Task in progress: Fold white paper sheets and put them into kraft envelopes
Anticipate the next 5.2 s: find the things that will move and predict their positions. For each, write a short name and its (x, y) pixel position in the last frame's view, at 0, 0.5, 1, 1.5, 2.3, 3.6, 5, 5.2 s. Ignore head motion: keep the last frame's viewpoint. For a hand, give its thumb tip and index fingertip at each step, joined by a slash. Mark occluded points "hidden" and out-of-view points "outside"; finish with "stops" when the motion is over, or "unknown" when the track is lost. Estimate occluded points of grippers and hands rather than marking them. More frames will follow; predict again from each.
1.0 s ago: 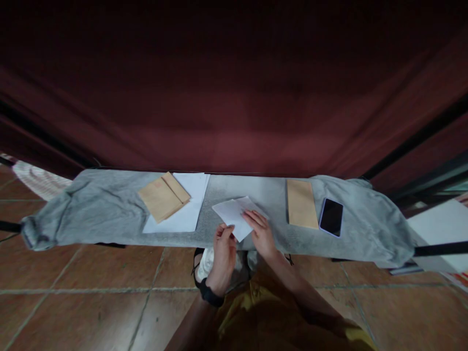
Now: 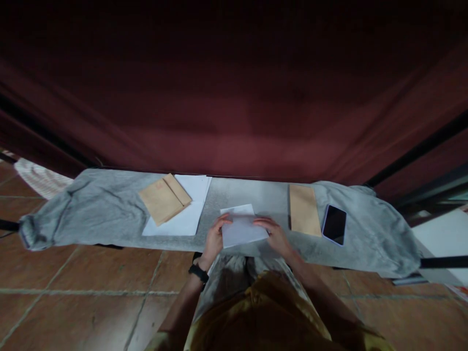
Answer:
folded white paper sheet: (241, 226) (242, 227) (240, 222) (240, 220) (239, 218) stops
left hand: (232, 232)/(231, 226) (235, 245)/(238, 233) (227, 240)/(227, 241) (225, 225)/(225, 224) (226, 218)/(224, 213) (226, 221)/(227, 217) (241, 230)/(236, 218) (253, 225)/(254, 215)
right hand: (262, 231)/(252, 226) (264, 247)/(249, 241) (258, 239)/(254, 239) (254, 223)/(255, 214) (253, 215)/(255, 209) (239, 230)/(242, 217) (253, 238)/(255, 224) (254, 239)/(254, 224)

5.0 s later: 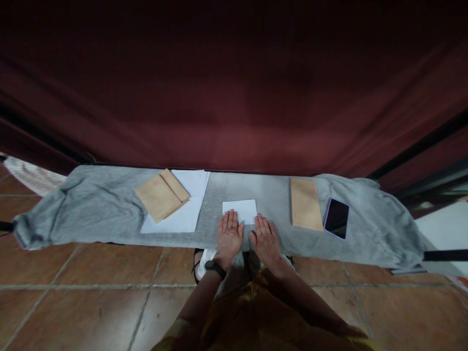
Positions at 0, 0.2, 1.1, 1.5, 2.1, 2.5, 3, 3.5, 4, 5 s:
left hand: (240, 225)/(236, 214) (253, 220)/(254, 210) (236, 219)/(236, 207) (238, 217)/(233, 205) (238, 217)/(232, 205) (246, 225)/(243, 211) (236, 226)/(236, 212) (235, 226)/(229, 212) (256, 218)/(254, 207) (233, 224)/(226, 210)
right hand: (253, 233)/(255, 219) (254, 234)/(254, 220) (239, 217)/(239, 206) (245, 214)/(248, 202) (252, 216)/(255, 204) (253, 216)/(255, 204) (243, 226)/(241, 214) (250, 232)/(252, 217) stops

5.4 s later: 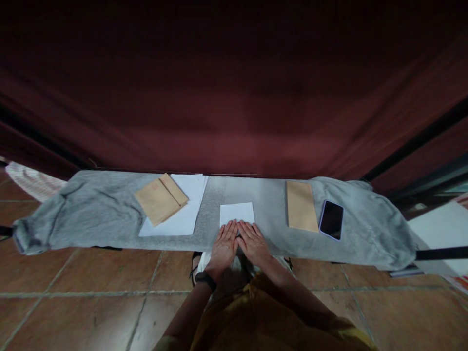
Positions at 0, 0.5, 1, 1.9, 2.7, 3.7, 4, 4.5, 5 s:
folded white paper sheet: (237, 214) (236, 213) (234, 215) (237, 214) (239, 215) (236, 215) (237, 215) (239, 217) (239, 224)
left hand: (236, 239)/(238, 224) (244, 230)/(242, 217) (254, 221)/(253, 208) (238, 220)/(237, 205) (243, 219)/(236, 206) (228, 229)/(229, 217) (225, 231)/(233, 223) (223, 219)/(225, 218) (227, 226)/(221, 216)
right hand: (240, 239)/(239, 225) (249, 238)/(248, 225) (249, 239)/(248, 227) (240, 218)/(240, 208) (245, 217)/(249, 205) (250, 216)/(252, 205) (251, 216)/(252, 206) (254, 222)/(251, 216) (256, 220)/(253, 223)

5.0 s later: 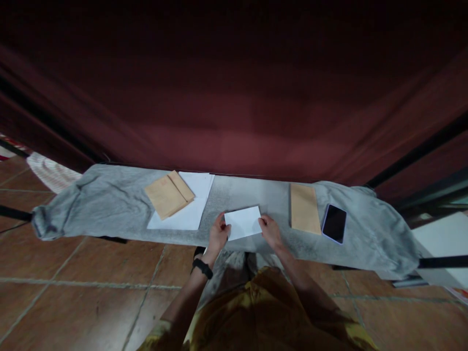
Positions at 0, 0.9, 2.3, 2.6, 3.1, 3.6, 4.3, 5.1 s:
left hand: (231, 224)/(226, 214) (250, 232)/(250, 219) (252, 225)/(247, 211) (243, 223)/(238, 211) (238, 226)/(237, 212) (239, 225)/(237, 212) (232, 223)/(229, 212) (245, 238)/(248, 222)
right hand: (260, 220)/(256, 222) (259, 224)/(257, 216) (256, 237)/(255, 223) (255, 237)/(255, 222) (242, 226)/(243, 215) (242, 225)/(245, 212) (253, 226)/(256, 213) (246, 233)/(245, 220)

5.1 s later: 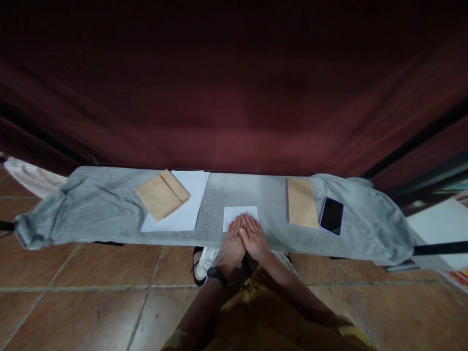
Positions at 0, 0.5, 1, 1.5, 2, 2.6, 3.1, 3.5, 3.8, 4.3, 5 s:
kraft envelope: (161, 196) (161, 196) (161, 196) (161, 196) (161, 196) (161, 196) (161, 196) (161, 196) (159, 200) (156, 207) (151, 216)
left hand: (243, 235)/(245, 219) (237, 236)/(234, 220) (244, 229)/(242, 214) (246, 220)/(241, 208) (230, 217)/(230, 207) (233, 214)/(230, 215) (234, 214)/(233, 210) (213, 209)/(210, 207) unknown
right hand: (243, 231)/(242, 218) (249, 238)/(251, 221) (253, 237)/(254, 221) (254, 237)/(255, 221) (254, 237)/(255, 221) (251, 239)/(249, 222) (251, 216)/(245, 217) (254, 217)/(254, 217) (256, 220)/(255, 219) (256, 220)/(255, 219) (262, 218)/(264, 209)

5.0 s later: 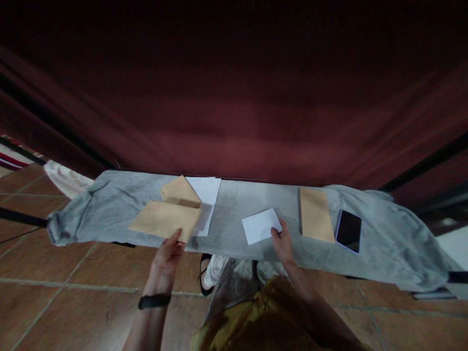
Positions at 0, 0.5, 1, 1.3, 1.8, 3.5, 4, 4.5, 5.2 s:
folded white paper sheet: (261, 226) (269, 220) (269, 220) (269, 220) (269, 220) (269, 220) (269, 220) (269, 220) (262, 227)
kraft envelope: (166, 220) (235, 231) (239, 232) (244, 229) (247, 236) (256, 243) (259, 247) (250, 244) (218, 244)
left hand: (182, 234)/(176, 235) (252, 244)/(246, 242) (254, 244)/(252, 249) (255, 254)/(254, 237) (256, 257)/(262, 227) (255, 261)/(261, 230) (257, 263)/(267, 236) (249, 258)/(255, 230) (223, 256)/(221, 228)
right hand: (274, 229)/(276, 219) (260, 237)/(257, 235) (260, 236)/(256, 236) (267, 237)/(261, 236) (272, 244)/(266, 242) (280, 249)/(273, 249) unknown

